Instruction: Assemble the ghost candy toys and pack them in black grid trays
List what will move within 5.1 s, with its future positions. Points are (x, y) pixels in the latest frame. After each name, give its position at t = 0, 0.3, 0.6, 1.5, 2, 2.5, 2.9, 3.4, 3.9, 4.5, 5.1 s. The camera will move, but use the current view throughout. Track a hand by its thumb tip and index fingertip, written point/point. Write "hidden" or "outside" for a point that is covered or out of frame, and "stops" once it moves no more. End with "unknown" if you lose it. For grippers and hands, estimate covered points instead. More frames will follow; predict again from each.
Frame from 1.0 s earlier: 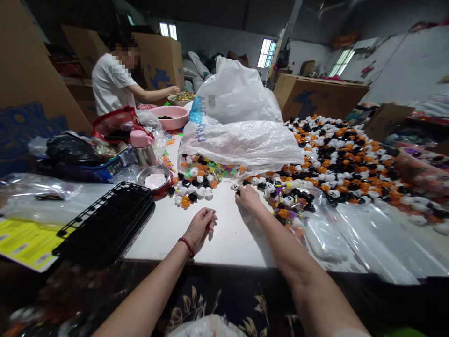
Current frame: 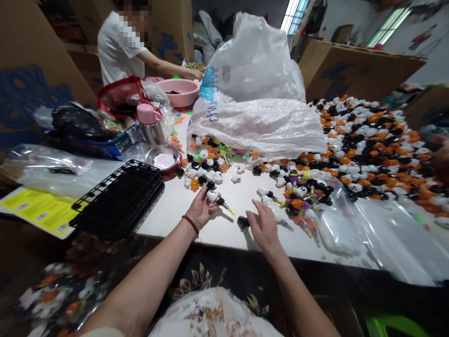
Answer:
black ghost head: (243, 223) (238, 216) (249, 197) (249, 201) stops
candy tube with green collar: hidden hidden hidden hidden hidden (235, 171) (231, 198) (228, 202) (222, 199) hidden hidden
candy tube with yellow collar: hidden hidden hidden hidden hidden (240, 167) (248, 204) (239, 207) (233, 202) (230, 189) (239, 193)
left hand: (207, 184)/(216, 189) (208, 184)/(217, 189) (210, 184)/(219, 188) (216, 191)/(220, 188) (214, 190)/(217, 191) (214, 189)/(221, 189) (215, 188)/(220, 195) (217, 189)/(219, 198) (216, 189)/(221, 196) (223, 193)/(224, 199) (225, 196)/(224, 190)
right hand: (250, 213)/(251, 200) (238, 220)/(237, 206) (248, 200)/(248, 186) (247, 181)/(247, 173) (223, 165)/(223, 158) (233, 173)/(236, 175) (234, 200)/(233, 199) (229, 204)/(230, 204) (225, 200)/(226, 201) (238, 189)/(232, 178) (235, 195)/(230, 187)

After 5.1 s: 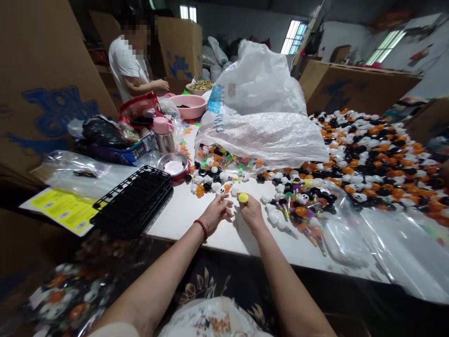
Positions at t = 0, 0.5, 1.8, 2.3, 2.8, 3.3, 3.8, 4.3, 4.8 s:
black ghost head: (253, 204) (253, 204) (253, 204) (253, 204) (253, 204) (253, 204) (229, 200) (221, 201) (224, 203)
candy tube with yellow collar: (243, 198) (234, 192) (240, 202) (236, 205) (229, 209) (281, 183) hidden hidden hidden
white ghost head: (229, 212) (228, 206) (224, 202) (226, 205) (224, 208) (278, 191) hidden hidden hidden
candy tube with orange collar: (227, 188) (227, 188) (227, 188) (227, 188) (227, 188) (227, 188) (227, 188) (228, 191) (229, 206)
left hand: (229, 200)/(229, 195) (229, 202)/(228, 193) (224, 195)/(228, 199) (227, 195)/(227, 199) (226, 195)/(227, 202) (232, 201)/(230, 206) (229, 200)/(228, 197) (221, 193)/(223, 199) (225, 194)/(225, 201)
right hand: (239, 200)/(235, 192) (235, 197)/(231, 190) (243, 206)/(241, 204) (241, 206)/(237, 205) (230, 208)/(229, 210) (270, 192)/(273, 182) (232, 204)/(227, 190) (231, 195)/(231, 188) (234, 209)/(231, 201)

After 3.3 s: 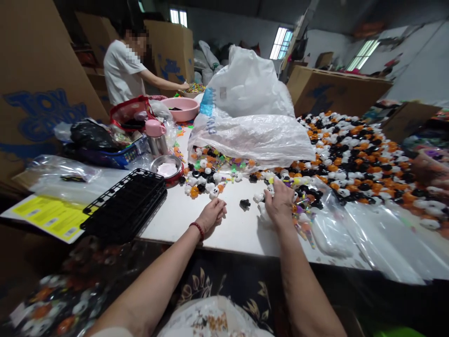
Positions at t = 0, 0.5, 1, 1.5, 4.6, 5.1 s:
black ghost head: (245, 203) (223, 200) (216, 202) (219, 204) hidden hidden
candy tube with orange collar: (221, 188) (221, 188) (224, 192) (225, 205) hidden hidden
left hand: (225, 201)/(224, 207) (223, 201)/(222, 198) (215, 194)/(217, 200) (219, 195)/(219, 202) (216, 193)/(216, 200) (219, 195)/(220, 202)
right hand: (262, 191)/(264, 182) (226, 204)/(221, 191) (225, 196)/(225, 189) (228, 209)/(224, 201) (227, 207)/(223, 206) (225, 208)/(224, 209)

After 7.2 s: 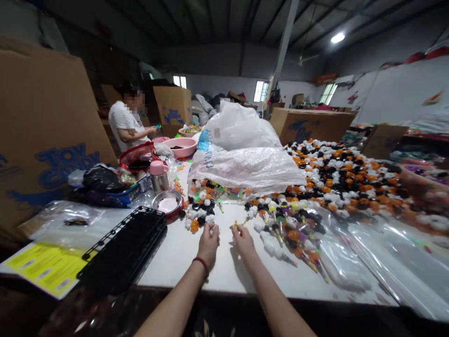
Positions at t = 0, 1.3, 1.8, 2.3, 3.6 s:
white ghost head: (211, 227) (224, 232) hidden hidden hidden
candy tube with pale collar: (236, 226) (233, 235) hidden hidden hidden
white ghost head: hidden hidden (211, 219) (208, 226) (224, 252)
candy tube with green collar: (220, 205) (220, 205) (222, 205) (232, 225) (228, 251)
right hand: (231, 226)/(232, 231) (239, 227)/(238, 231) (226, 209)/(223, 205) (234, 227)/(232, 224) (230, 256)/(229, 262)

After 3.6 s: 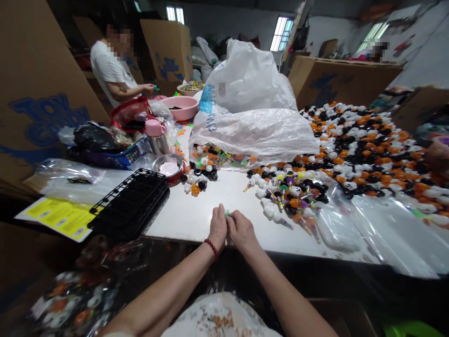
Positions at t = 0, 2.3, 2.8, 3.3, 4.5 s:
orange ghost head: (195, 190) hidden (189, 205) (188, 206) (217, 237)
candy tube with white collar: hidden hidden (230, 190) (240, 221) (231, 245)
candy tube with orange collar: hidden hidden (238, 186) (247, 215) (241, 237)
candy tube with round orange collar: hidden hidden (238, 197) (248, 230) (243, 254)

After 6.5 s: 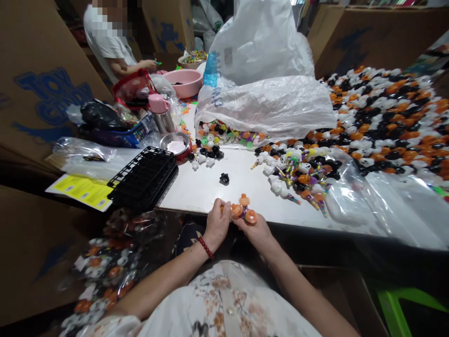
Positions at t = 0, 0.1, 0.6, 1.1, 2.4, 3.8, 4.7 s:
orange ghost head: (229, 210) (234, 194) hidden hidden hidden hidden hidden
candy tube with white collar: (235, 215) (241, 197) hidden hidden hidden hidden hidden
candy tube with orange collar: (237, 211) (249, 195) (252, 182) (239, 198) (254, 183) (257, 179) (257, 179)
candy tube with orange collar: (244, 201) (257, 188) (259, 176) (240, 191) (263, 173) (236, 196) (271, 165)
candy tube with round orange collar: (250, 216) (262, 203) (262, 188) (258, 204) (275, 190) (247, 204) (276, 172)
black ghost head: (224, 179) (224, 179) (226, 176) (222, 198) (245, 178) (248, 173) (248, 173)
white ghost head: hidden hidden hidden (210, 162) (210, 162) (227, 190) (269, 160)
left hand: (231, 202)/(229, 210) (224, 196)/(228, 201) (231, 179)/(230, 175) (223, 188)/(227, 191) unknown
right hand: (234, 215)/(237, 221) (246, 199)/(248, 209) (250, 186)/(249, 189) (242, 202)/(245, 207) (258, 185)/(262, 195) (241, 201)/(241, 200) (268, 171)/(270, 165)

